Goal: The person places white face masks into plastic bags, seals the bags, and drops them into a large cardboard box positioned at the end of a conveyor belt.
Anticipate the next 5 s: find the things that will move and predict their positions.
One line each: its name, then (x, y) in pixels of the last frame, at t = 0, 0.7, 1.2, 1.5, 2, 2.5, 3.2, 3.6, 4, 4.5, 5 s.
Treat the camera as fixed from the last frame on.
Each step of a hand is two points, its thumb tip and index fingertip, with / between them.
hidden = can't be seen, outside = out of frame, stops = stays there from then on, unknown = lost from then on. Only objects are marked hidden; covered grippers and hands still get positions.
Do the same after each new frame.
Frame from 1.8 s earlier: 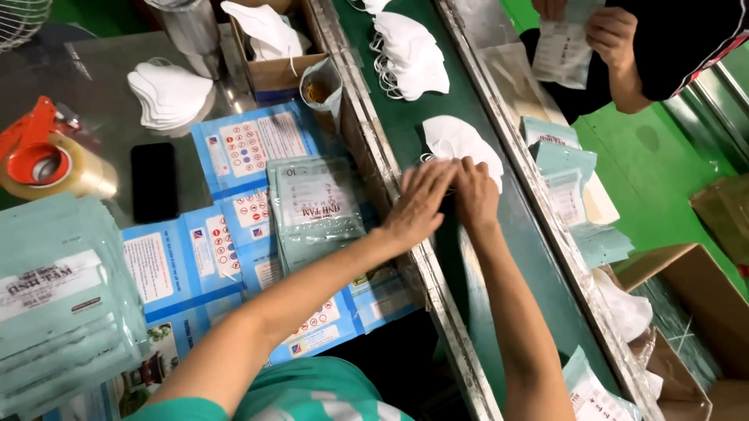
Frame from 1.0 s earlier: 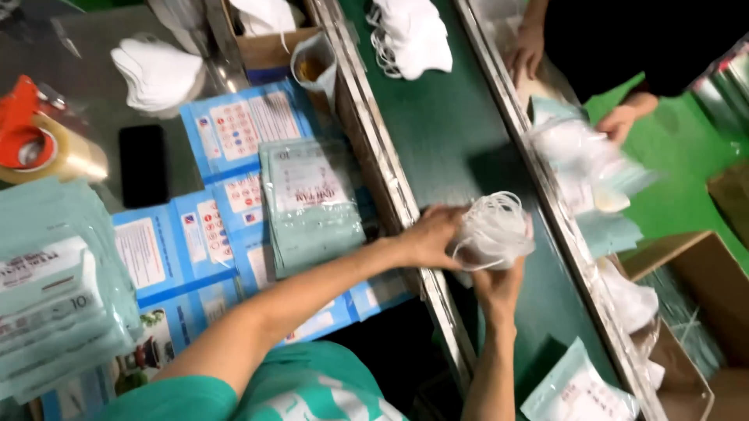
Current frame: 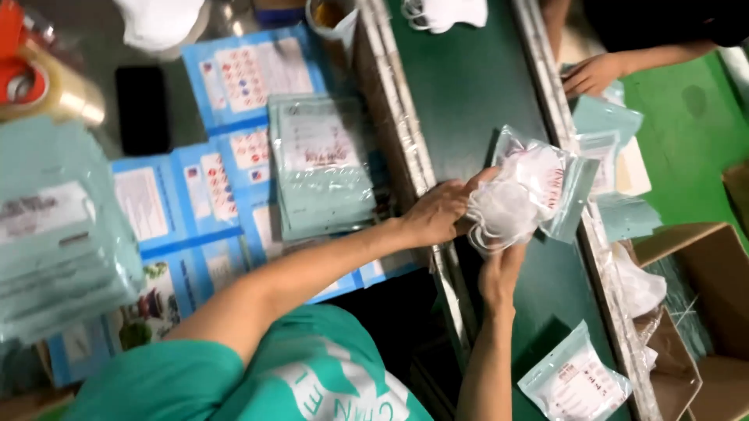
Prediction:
stack of white face masks: (503, 213) (404, 188) (355, 199) (375, 179) (387, 161) (385, 152) (398, 183) (410, 212) (402, 254) (429, 260) (636, 359)
teal printed plastic zip bag: (322, 164) (319, 147) (328, 151) (387, 123) (364, 124) (384, 146) (386, 194) (430, 205) (411, 239) (445, 251) (625, 362)
left hand: (476, 234)/(496, 185) (337, 175)/(347, 162) (343, 171)/(343, 166) (357, 192)/(346, 176) (366, 180)/(366, 167) (375, 200)/(382, 196) (398, 217)/(413, 176) (388, 194)/(385, 192) (383, 195)/(381, 202) (428, 233)/(422, 230) (423, 215)/(433, 188)
right hand: (487, 240)/(507, 212) (434, 197)/(439, 190) (368, 196)/(379, 192) (397, 189)/(407, 175) (398, 204)/(395, 206) (405, 202)/(402, 203) (413, 243)/(420, 241) (478, 225)/(495, 217) (472, 230)/(470, 236) (472, 250)/(475, 241) (472, 186)/(499, 132)

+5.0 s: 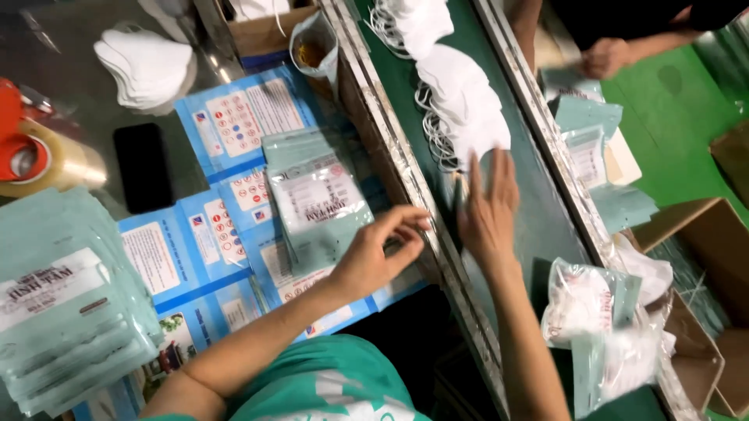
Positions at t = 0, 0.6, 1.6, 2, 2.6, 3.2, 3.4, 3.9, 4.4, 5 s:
stack of white face masks: (461, 108) (477, 214) (516, 248) (515, 262) (492, 232) (356, 254) (362, 246) (372, 231) (381, 187) (393, 239)
teal printed plastic zip bag: (318, 205) (318, 205) (318, 205) (318, 205) (327, 202) (332, 213) (337, 195) (349, 178) (375, 184) (404, 257)
left hand: (417, 245)/(423, 218) (437, 197)/(458, 174) (481, 275)/(499, 195) (485, 263)/(499, 182) (343, 239)/(344, 232) (331, 222)/(333, 217) (358, 241)/(353, 241) (372, 228)/(366, 209) (399, 269)/(400, 259) (385, 255)/(387, 244)
right hand: (464, 207)/(480, 155) (483, 240)/(504, 200) (485, 265)/(568, 229) (484, 258)/(557, 226) (509, 240)/(501, 235) (369, 241)/(377, 240) (382, 226)/(390, 213) (402, 220)/(429, 202) (410, 233)/(402, 225) (423, 270)/(424, 258)

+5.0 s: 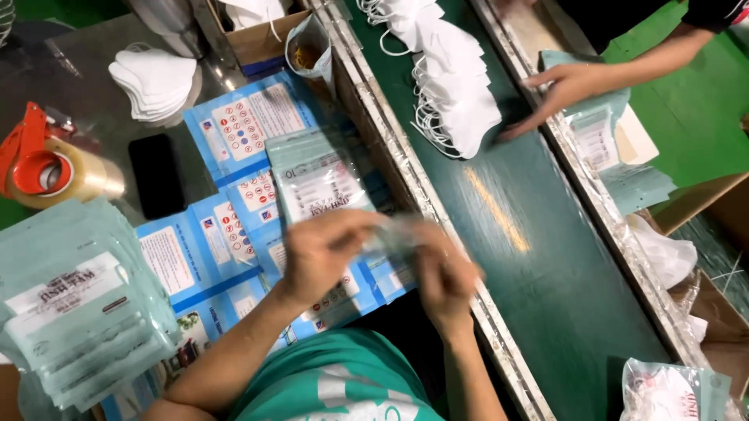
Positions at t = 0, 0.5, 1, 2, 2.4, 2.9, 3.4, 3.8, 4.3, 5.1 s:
stack of white face masks: (384, 224) (396, 275) (410, 280) (629, 380) stops
stack of white face masks: hidden (412, 25) (412, 25) (412, 25) (448, 81) (479, 173) (551, 220) (563, 227) (551, 220) (350, 240)
teal printed plastic zip bag: (392, 236) (401, 258) (419, 265) (627, 368) stops
left hand: (376, 238)/(377, 227) (370, 225)/(370, 225) (403, 251)/(400, 247) (414, 297)/(415, 253) (382, 277)/(382, 242) (470, 160)/(480, 145) (520, 253)/(543, 177) (525, 251)/(557, 183) (513, 240)/(528, 194) (339, 223)/(343, 213)
right hand: (418, 253)/(417, 240) (461, 228)/(459, 229) (438, 259)/(439, 255) (478, 257)/(503, 221) (470, 122)/(452, 76) (499, 199)/(512, 160) (522, 244)/(601, 206) (529, 244)/(591, 208) (569, 235)/(574, 218) (378, 222)/(388, 212)

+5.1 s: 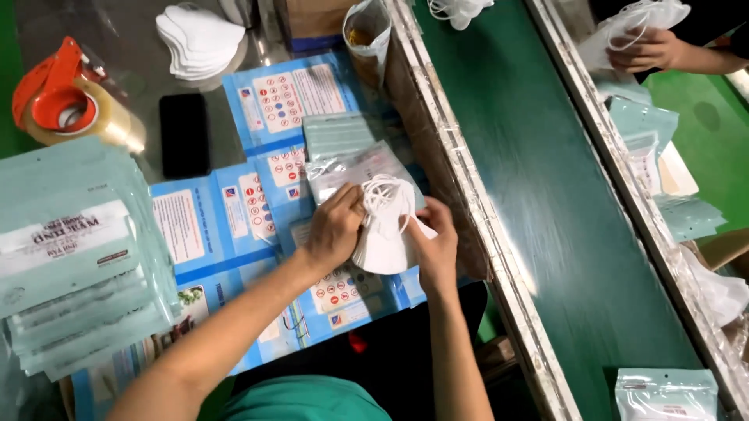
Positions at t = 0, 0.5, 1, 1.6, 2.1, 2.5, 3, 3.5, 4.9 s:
stack of white face masks: (387, 225) (409, 234) (405, 231) (442, 215) (451, 241) (459, 264) (446, 274) hidden (672, 369)
stack of white face masks: hidden hidden hidden (550, 34) (550, 34) (550, 34) (550, 34) (550, 34) (669, 231)
teal printed plastic zip bag: (357, 178) (424, 163) (382, 165) (428, 207) (454, 264) (469, 248) (457, 266) hidden (670, 359)
left hand: (367, 211)/(372, 201) (395, 241)/(382, 228) (392, 230)/(395, 220) (422, 270)/(422, 257) (451, 262)/(464, 234) (436, 216)/(437, 211) (426, 242)/(431, 238) (390, 239)/(397, 179) (548, 282)/(592, 215)
right hand: (406, 216)/(417, 208) (430, 228)/(443, 212) (424, 258)/(418, 248) (444, 265)/(439, 258) (455, 287)/(466, 275) (521, 261)/(525, 257) (495, 265)/(490, 264) unknown

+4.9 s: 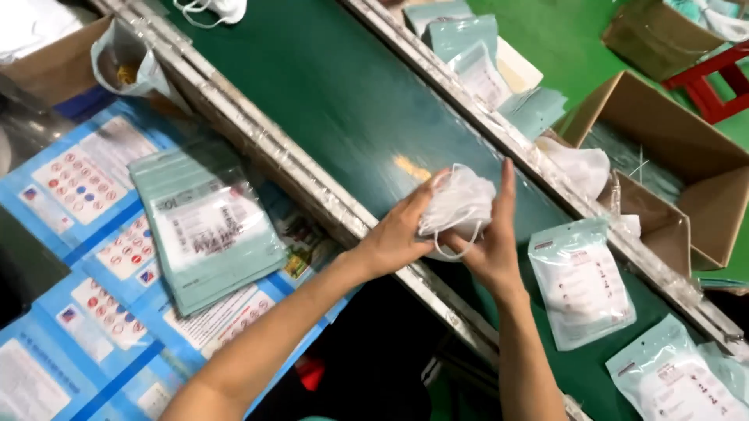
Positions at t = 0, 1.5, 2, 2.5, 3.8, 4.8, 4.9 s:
stack of white face masks: (456, 205) (202, 292) (196, 313) (143, 300) (276, 311) (543, 283) (508, 283)
teal printed plastic zip bag: (211, 228) (183, 231) (163, 257) (192, 221) (278, 296) (530, 275) (501, 278)
left hand: (441, 250)/(444, 171) (229, 287)/(234, 268) (224, 273)/(218, 268) (226, 268)/(184, 238) (239, 288)/(236, 278) (301, 270)/(295, 234) (301, 269)/(297, 233)
right hand: (439, 240)/(515, 163) (291, 252)/(287, 233) (279, 266)/(286, 263) (289, 244)/(298, 217) (359, 260)/(364, 256) (485, 271)/(501, 231) (412, 224)/(407, 168)

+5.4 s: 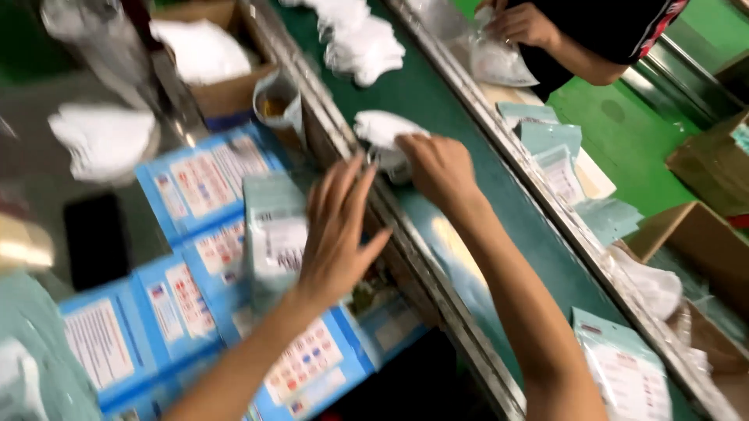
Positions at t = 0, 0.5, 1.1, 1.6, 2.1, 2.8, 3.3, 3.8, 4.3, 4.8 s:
stack of white face masks: (392, 140) (521, 277) (510, 299) (525, 269) (326, 288) (342, 295) (371, 241) (377, 294) (385, 364) (383, 363)
teal printed plastic zip bag: (279, 243) (279, 243) (279, 243) (290, 245) (291, 240) (330, 243) (357, 233) (366, 332) (382, 350) (354, 332)
left hand: (386, 233)/(369, 177) (488, 309)/(502, 221) (480, 316)/(494, 235) (331, 286)/(331, 283) (298, 285)/(304, 269) (308, 292)/(281, 265) (367, 318)/(370, 300) (366, 325)/(366, 299) (344, 320)/(345, 315) (346, 321)/(347, 309)
right hand: (416, 162)/(404, 149) (504, 307)/(575, 259) (489, 307)/(542, 267) (538, 285)/(536, 270) (347, 287)/(352, 272) (375, 283)/(385, 257) (391, 289)/(387, 288) (393, 329)/(401, 314) (449, 316)/(453, 315) (424, 326)/(423, 319)

